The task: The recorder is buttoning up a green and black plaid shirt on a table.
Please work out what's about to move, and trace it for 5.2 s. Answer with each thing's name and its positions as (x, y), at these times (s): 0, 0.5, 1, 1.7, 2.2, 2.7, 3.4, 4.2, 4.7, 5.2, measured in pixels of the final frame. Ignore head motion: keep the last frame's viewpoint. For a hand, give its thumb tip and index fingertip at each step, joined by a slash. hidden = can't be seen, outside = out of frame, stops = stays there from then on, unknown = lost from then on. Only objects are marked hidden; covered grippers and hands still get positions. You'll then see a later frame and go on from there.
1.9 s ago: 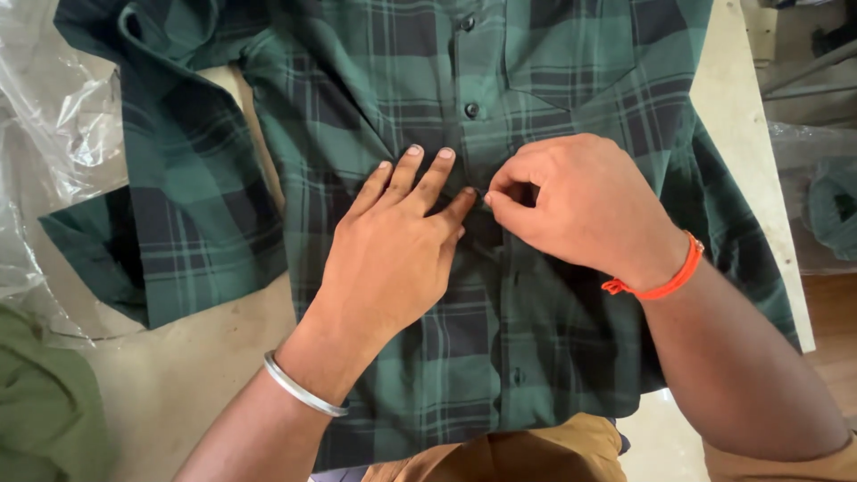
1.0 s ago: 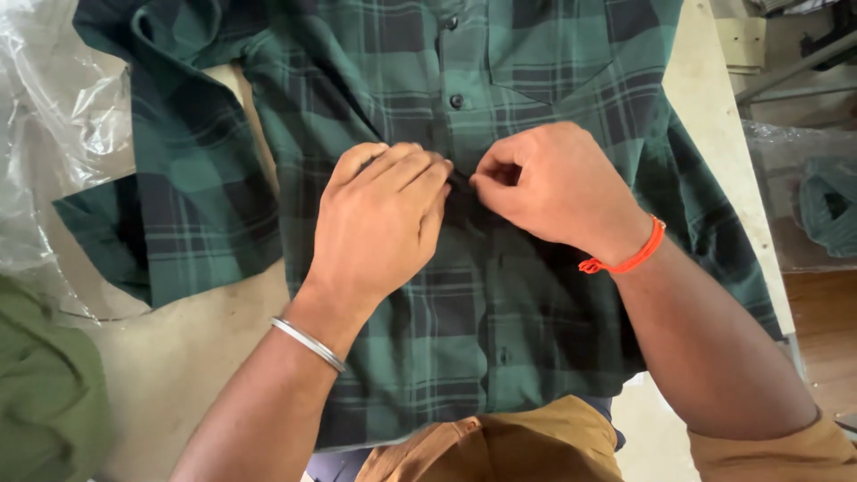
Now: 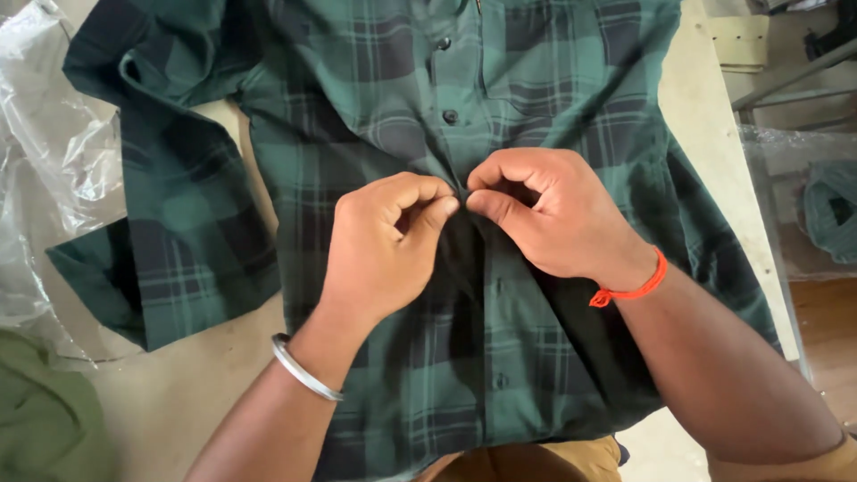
left hand: (449, 200)/(443, 198) (451, 191)/(453, 188) (465, 207)/(463, 193) (463, 199)/(460, 195) (453, 191)/(458, 182) (448, 188)/(448, 194) (452, 195)/(451, 188) (450, 197)/(453, 190) (457, 197)/(455, 190) (453, 197)/(450, 164)
right hand: (473, 200)/(478, 197) (473, 182)/(483, 178) (478, 190)/(487, 189) (482, 181)/(491, 181) (479, 182)/(496, 193) (471, 188)/(478, 193) stops

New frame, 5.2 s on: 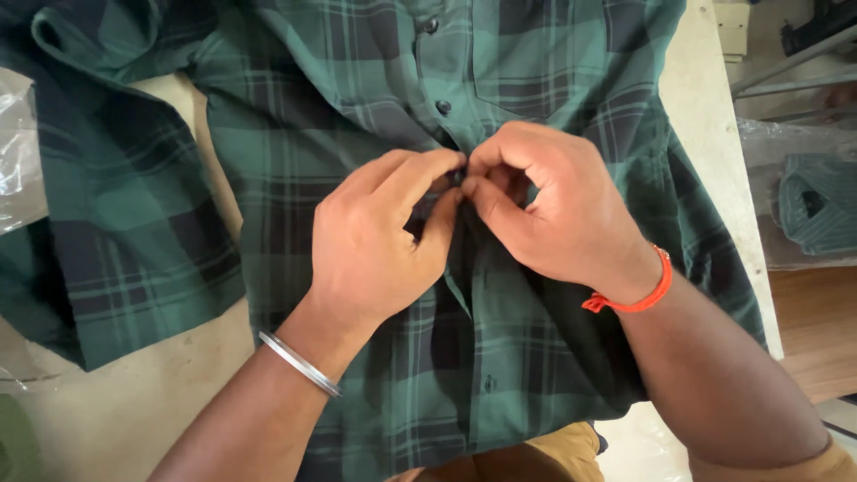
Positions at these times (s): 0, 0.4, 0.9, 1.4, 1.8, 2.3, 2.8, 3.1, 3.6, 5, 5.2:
green and black plaid shirt: (458, 174) (457, 197) (470, 210) (457, 202) (463, 204) (462, 190) (462, 195) (459, 193) (461, 196) (456, 174) (463, 172)
left hand: (452, 191)/(452, 156) (454, 233)/(437, 230) (458, 263)/(443, 253) (455, 245)/(455, 230) (461, 117)/(462, 89) (450, 125)/(448, 114) (446, 114)/(450, 102) (454, 121)/(453, 112) (445, 121)/(446, 114) (439, 120)/(447, 106) (441, 109)/(458, 85)
right hand: (475, 188)/(482, 182) (486, 242)/(492, 235) (445, 157)/(479, 148) (461, 147)/(470, 144) (480, 136)/(485, 136) (478, 121)/(477, 114) (471, 125)/(480, 123) (478, 118)/(488, 113) (476, 126)/(484, 123) (453, 63)/(469, 59) (461, 52)/(473, 43)

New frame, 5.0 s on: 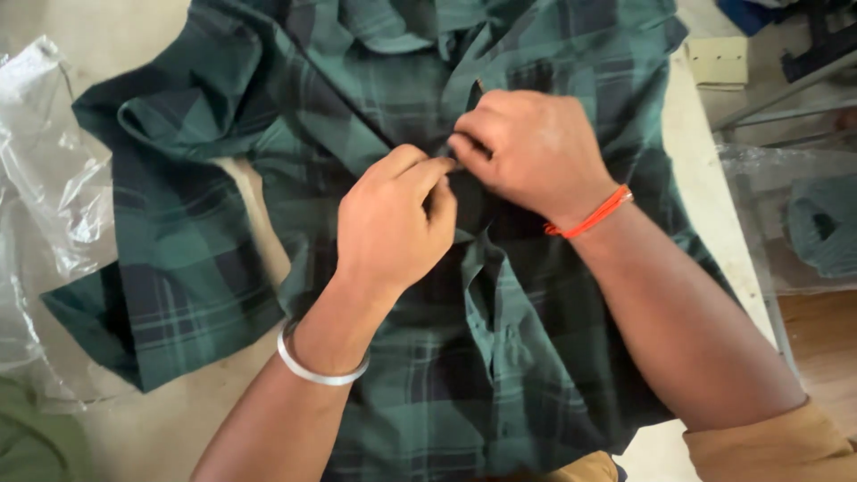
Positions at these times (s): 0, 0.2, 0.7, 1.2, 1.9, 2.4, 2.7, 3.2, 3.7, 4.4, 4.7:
green and black plaid shirt: (466, 228) (472, 227) (466, 235) (463, 238) (478, 240) (462, 234) (465, 221) (482, 184) stops
left hand: (448, 186)/(454, 173) (449, 178)/(462, 158) (440, 125)/(441, 104) (458, 116)/(450, 102) (463, 125)/(453, 123) (399, 65)/(398, 85) (393, 85)/(366, 28) (355, 44)/outside (403, 57)/(413, 16) (406, 43)/(410, 28) (431, 63)/(429, 38)
right hand: (457, 137)/(470, 133) (463, 130)/(472, 121) (466, 118)/(490, 129) (474, 106)/(484, 114) (484, 110)/(491, 118) (536, 60)/(523, 71) (490, 89)/(522, 1) (685, 26)/(643, 17) (564, 34)/(571, 34) (484, 49)/(498, 27) (510, 70)/(533, 42)

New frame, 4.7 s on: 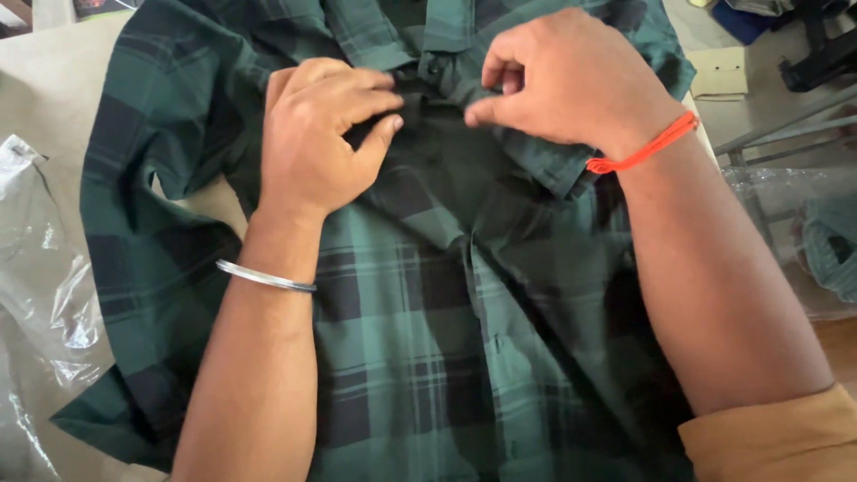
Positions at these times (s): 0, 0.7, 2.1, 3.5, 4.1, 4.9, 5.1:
green and black plaid shirt: (462, 241) (461, 238) (479, 250) (461, 224) (481, 280) (478, 294) (457, 256)
left hand: (393, 120)/(387, 97) (397, 134)/(392, 133) unknown
right hand: (477, 117)/(497, 87) (426, 91)/(459, 67) (478, 77)/(498, 76) (513, 344)/(528, 299) outside outside (543, 467)/(585, 447)

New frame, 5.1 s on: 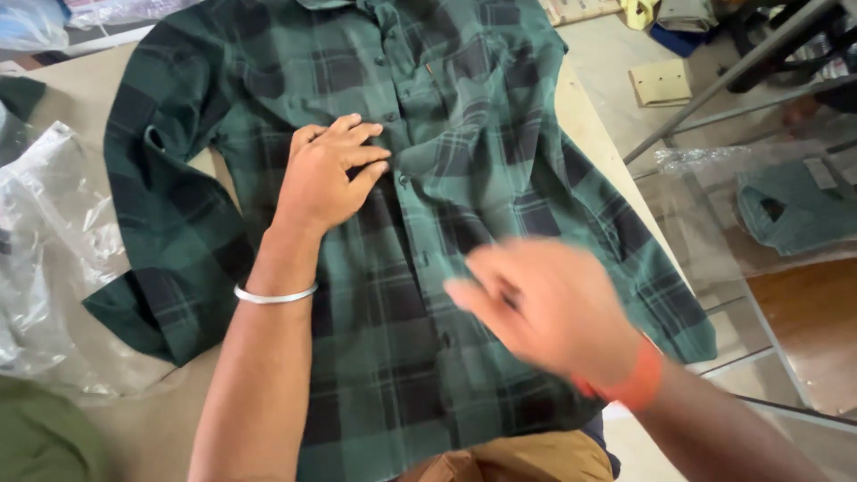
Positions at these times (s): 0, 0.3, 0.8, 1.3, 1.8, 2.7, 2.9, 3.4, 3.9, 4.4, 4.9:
green and black plaid shirt: (406, 194) (392, 196) (392, 184) (392, 178) (397, 176) (393, 176) (391, 183) (427, 216) stops
left hand: (376, 171)/(379, 152) (376, 182)/(382, 165) (376, 162)/(371, 161) (391, 173)/(388, 160) (385, 169)/(384, 160) (384, 163)/(382, 154) (369, 160)/(368, 132) (365, 144)/(323, 83) (389, 215)/(364, 172) (409, 371)/(406, 354) (404, 399)/(411, 379)
right hand: (449, 298)/(486, 289) (377, 184)/(411, 183) (402, 164)/(426, 175) (406, 158)/(417, 162) (404, 156)/(406, 162) (413, 146)/(418, 137) (439, 296)/(463, 269) (539, 471)/(540, 453) (534, 474)/(528, 457) (566, 422)/(540, 403) (534, 442)/(523, 366)

